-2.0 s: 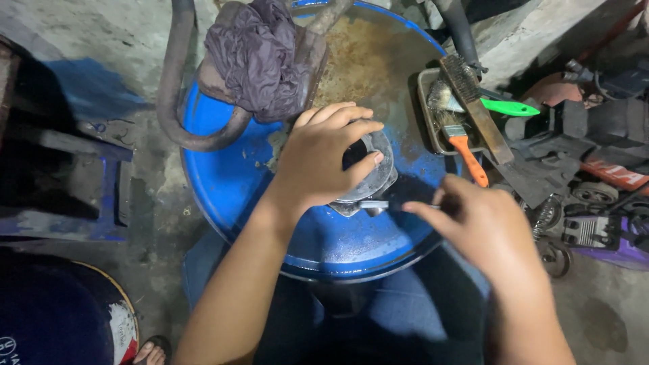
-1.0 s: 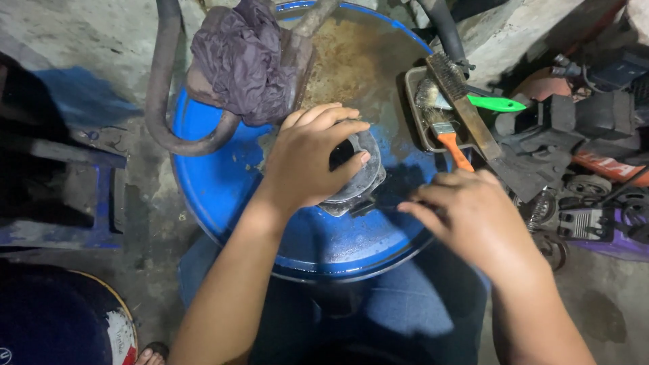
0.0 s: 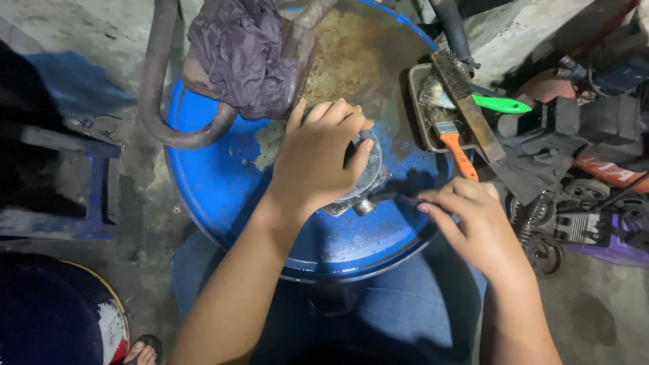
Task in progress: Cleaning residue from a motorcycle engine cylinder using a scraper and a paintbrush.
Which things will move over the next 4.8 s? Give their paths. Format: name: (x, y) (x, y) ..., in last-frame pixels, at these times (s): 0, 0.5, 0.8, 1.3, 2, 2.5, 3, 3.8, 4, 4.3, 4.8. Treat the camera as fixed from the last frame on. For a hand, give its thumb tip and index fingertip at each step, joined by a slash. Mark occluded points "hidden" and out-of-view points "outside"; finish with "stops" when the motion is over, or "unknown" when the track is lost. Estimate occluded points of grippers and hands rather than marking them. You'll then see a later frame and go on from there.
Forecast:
small dark scraper brush: (410, 201) (409, 197) (399, 185) (400, 159) (404, 148) (415, 160) (399, 187) (389, 173) (403, 176) (389, 168) (389, 168)
right hand: (422, 207)/(419, 199) (420, 210)/(419, 197) (404, 198)/(415, 179) (410, 167)/(422, 148) (395, 164)/(407, 145) (436, 179)/(439, 175) (422, 221)/(405, 177) (392, 184)/(383, 176) (418, 192)/(404, 166) (408, 194)/(391, 170) (404, 192)/(386, 168)

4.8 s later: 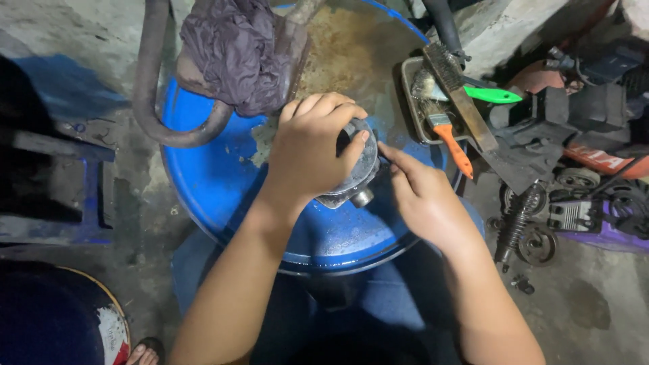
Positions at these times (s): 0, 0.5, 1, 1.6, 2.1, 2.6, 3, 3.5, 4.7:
small dark scraper brush: (385, 159) (387, 163) (381, 170) (382, 173) (379, 174) (380, 169) (383, 164) (384, 167) (382, 175)
right hand: (401, 182)/(382, 160) (396, 172)/(379, 149) (398, 192)/(380, 165) (400, 201)/(382, 173) (393, 218)/(377, 186) (392, 218)/(380, 186) (391, 188)/(383, 158) (392, 191)/(384, 156) (391, 185)/(381, 159)

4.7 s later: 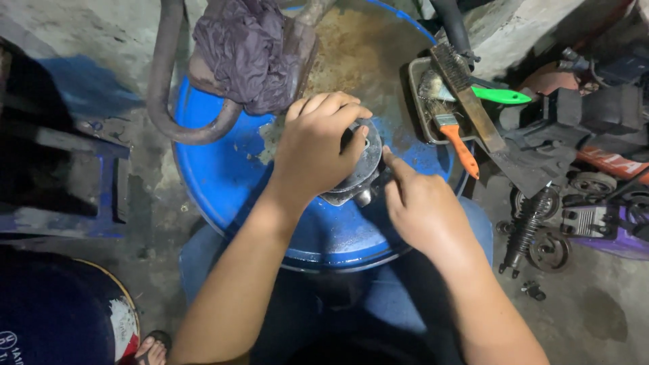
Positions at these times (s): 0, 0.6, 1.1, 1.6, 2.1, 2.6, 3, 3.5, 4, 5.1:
small dark scraper brush: (385, 174) (385, 171) (385, 174) (383, 171) (381, 174) (384, 172) (405, 180) (371, 196) (369, 191) (381, 181)
right hand: (394, 184)/(384, 159) (394, 178)/(383, 151) (393, 182)/(383, 154) (392, 210)/(384, 176) (392, 215)/(384, 183) (393, 196)/(385, 164) (417, 198)/(410, 176) (394, 211)/(379, 195) (381, 204)/(375, 189) (391, 183)/(396, 181)

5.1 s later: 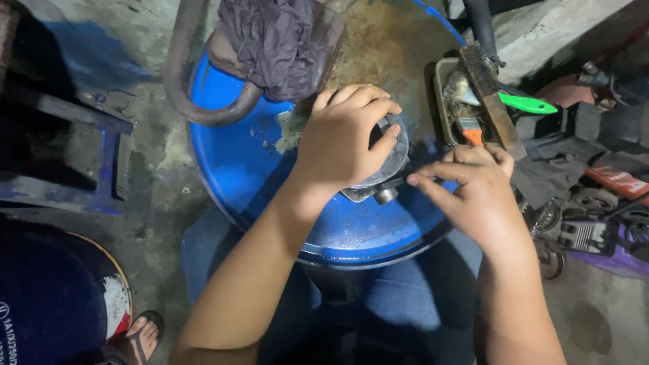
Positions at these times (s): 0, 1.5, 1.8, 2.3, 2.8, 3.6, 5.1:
small dark scraper brush: (402, 180) (399, 182) (398, 185) (396, 183) (401, 177) (415, 170) (419, 174)
right hand: (413, 184)/(417, 182) (411, 187)/(415, 182) (409, 191)/(412, 186) (404, 186)/(411, 185) (413, 181)/(420, 176) (400, 176)/(427, 165) (395, 186)/(421, 164)

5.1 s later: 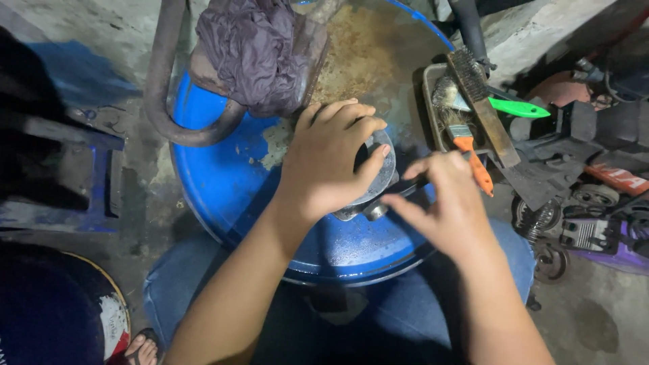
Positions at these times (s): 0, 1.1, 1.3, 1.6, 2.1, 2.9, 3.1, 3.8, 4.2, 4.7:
small dark scraper brush: (408, 189) (398, 195) (416, 185) (419, 184) (397, 194) (420, 184) (400, 193) (419, 184) (420, 185) (398, 194)
right hand: (384, 202)/(409, 179) (379, 207)/(400, 183) (391, 194)/(416, 173) (395, 193)/(418, 174) (378, 206)/(398, 188) (399, 191)/(422, 174) (380, 205)/(400, 188) (391, 198)/(415, 178) (395, 195)/(420, 179) (381, 207)/(398, 196)

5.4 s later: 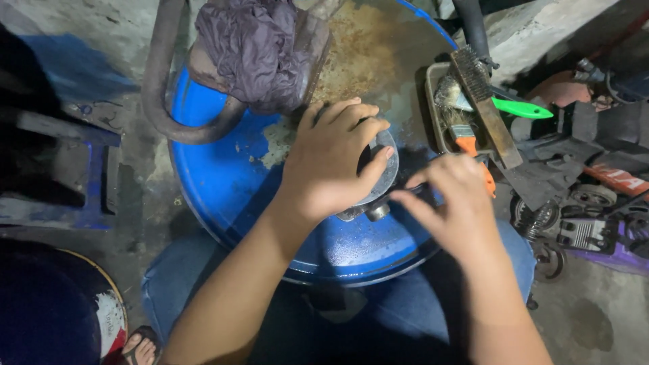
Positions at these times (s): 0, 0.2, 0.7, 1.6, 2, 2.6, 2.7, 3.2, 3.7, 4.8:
small dark scraper brush: (414, 189) (403, 196) (410, 194) (401, 200) (400, 202) (401, 201) (419, 187) (409, 194) (415, 189) (418, 190)
left hand: (386, 150)/(385, 128) (387, 149)/(385, 128) (386, 152)/(385, 129) (387, 150)/(385, 127) (385, 147)/(386, 128) (387, 152)/(385, 128) (389, 154)/(385, 129) (392, 171)/(386, 127) (360, 149)/(386, 122) (379, 150)/(386, 123)
right hand: (390, 202)/(411, 191) (385, 203)/(403, 193) (388, 202)/(409, 192) (382, 206)/(400, 198) (381, 209)/(399, 198) (381, 207)/(398, 199) (395, 196)/(416, 188) (388, 201)/(408, 190) (394, 197)/(415, 185) (396, 195)/(416, 188)

